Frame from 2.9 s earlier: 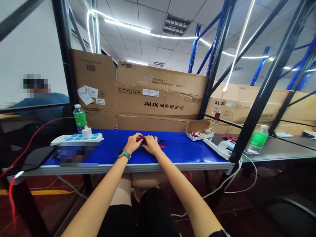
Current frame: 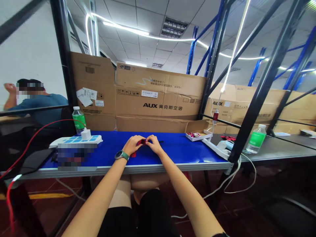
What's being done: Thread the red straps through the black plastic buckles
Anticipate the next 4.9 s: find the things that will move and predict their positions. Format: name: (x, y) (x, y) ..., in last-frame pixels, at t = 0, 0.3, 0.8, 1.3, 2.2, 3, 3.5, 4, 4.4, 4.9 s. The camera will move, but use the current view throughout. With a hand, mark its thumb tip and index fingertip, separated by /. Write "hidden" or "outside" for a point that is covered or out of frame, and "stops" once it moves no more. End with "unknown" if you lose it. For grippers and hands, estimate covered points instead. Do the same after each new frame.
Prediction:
red strap: (143, 142) (143, 143) (144, 141) (145, 143) (133, 136) (137, 144) (142, 149) (141, 148) (140, 148) (138, 149)
left hand: (144, 144)/(147, 139) (145, 145)/(147, 141) (145, 143)/(146, 138) (141, 141)/(143, 137) (126, 132)/(121, 129) (136, 143)/(139, 142) (134, 146)/(139, 142) unknown
right hand: (147, 142)/(146, 142) (147, 140)/(147, 142) (149, 137)/(149, 140) (152, 140)/(151, 133) (149, 143)/(148, 134) (149, 142)/(145, 141) (145, 149)/(142, 148) (153, 143)/(152, 141) (157, 142)/(154, 142) (159, 137)/(159, 133)

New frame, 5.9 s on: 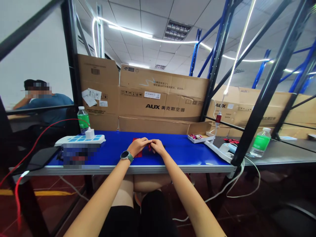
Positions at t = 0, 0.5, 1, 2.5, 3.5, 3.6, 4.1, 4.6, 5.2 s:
red strap: (150, 146) (147, 140) (147, 141) (146, 142) (132, 136) (128, 133) (130, 133) (132, 135) (142, 137)
left hand: (146, 144)/(153, 141) (146, 143)/(149, 138) (146, 144)/(149, 140) (144, 141)/(146, 141) (122, 133)/(121, 132) (124, 133)/(123, 132) (127, 133)/(126, 132) (125, 132)/(124, 131) (138, 136)/(139, 135)
right hand: (151, 144)/(149, 145) (149, 140)/(149, 140) (151, 140)/(151, 142) (144, 144)/(144, 142) (155, 143)/(155, 142) (153, 142)/(152, 141) (144, 150)/(143, 148) (153, 142)/(153, 142) (149, 142)/(145, 142)

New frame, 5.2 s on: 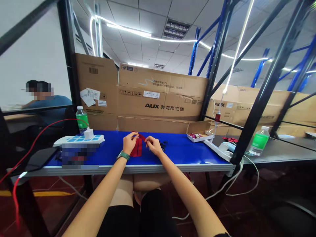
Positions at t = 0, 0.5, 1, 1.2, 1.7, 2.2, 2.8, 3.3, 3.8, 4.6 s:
red strap: (132, 153) (132, 153) (132, 153) (132, 153) (132, 153) (132, 153) (132, 153) (132, 153) (132, 153) (135, 142)
red strap: (142, 137) (144, 142) (146, 148) stops
left hand: (137, 135)/(139, 134) (136, 141)/(138, 140) (141, 144)/(141, 143) (143, 145)/(142, 144) (139, 144)/(141, 143) (141, 144)/(142, 143) (137, 139)/(138, 137) (126, 146)/(125, 143) (130, 143)/(129, 142) (130, 143)/(129, 144)
right hand: (148, 142)/(145, 142) (143, 148)/(142, 149) (146, 147)/(146, 147) (146, 147)/(146, 147) (144, 149)/(143, 147) (143, 150)/(143, 147) (152, 141)/(150, 139) (168, 145)/(169, 142) (168, 144)/(168, 142) (163, 141)/(161, 140)

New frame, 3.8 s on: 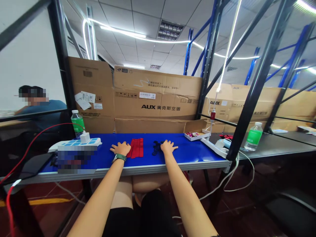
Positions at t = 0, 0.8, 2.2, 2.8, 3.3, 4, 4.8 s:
red strap: (130, 149) (130, 143) (144, 136) (147, 134) (152, 131) (151, 140) (156, 143)
black plastic buckle: hidden (158, 140) (151, 138) (147, 137) (157, 133) hidden hidden
left hand: (128, 144)/(126, 144) (127, 145)/(127, 145) (138, 143)/(145, 141) (142, 143)/(144, 143) (137, 140)/(138, 141) (138, 139)/(140, 139) (140, 141)/(141, 140)
right hand: (165, 144)/(166, 142) (160, 141)/(159, 140) (153, 140)/(150, 136) (147, 141)/(143, 136) (156, 135)/(157, 133) (153, 140)/(153, 138) (152, 139)/(149, 134)

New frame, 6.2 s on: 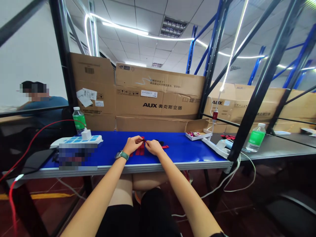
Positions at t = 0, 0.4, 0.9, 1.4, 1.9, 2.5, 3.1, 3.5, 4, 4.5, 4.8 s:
red strap: (154, 144) (154, 144) (154, 145) (145, 146) (141, 145) (141, 143) (144, 140) (146, 139) (143, 137) (140, 137) (140, 135)
black plastic buckle: (145, 140) (145, 140) (145, 141) (145, 141) (144, 142) (143, 139) (146, 139) (148, 138) (147, 136) (141, 137) (138, 134)
left hand: (143, 142)/(143, 141) (144, 142)/(144, 142) (143, 143)/(145, 144) (142, 142)/(145, 142) (143, 142)/(144, 141) (143, 141)/(144, 140) (141, 139)/(142, 139) (141, 139)/(142, 139) (137, 137)/(139, 137) (134, 136)/(135, 135) (128, 135)/(129, 133)
right hand: (146, 143)/(147, 146) (146, 143)/(146, 144) (145, 141)/(145, 144) (148, 140)/(144, 138) (147, 142)/(145, 143) (145, 140)/(145, 138) (145, 141)/(148, 135) (147, 142)/(147, 135) (147, 139)/(149, 138) (148, 138)/(144, 137) (150, 136)/(149, 138)

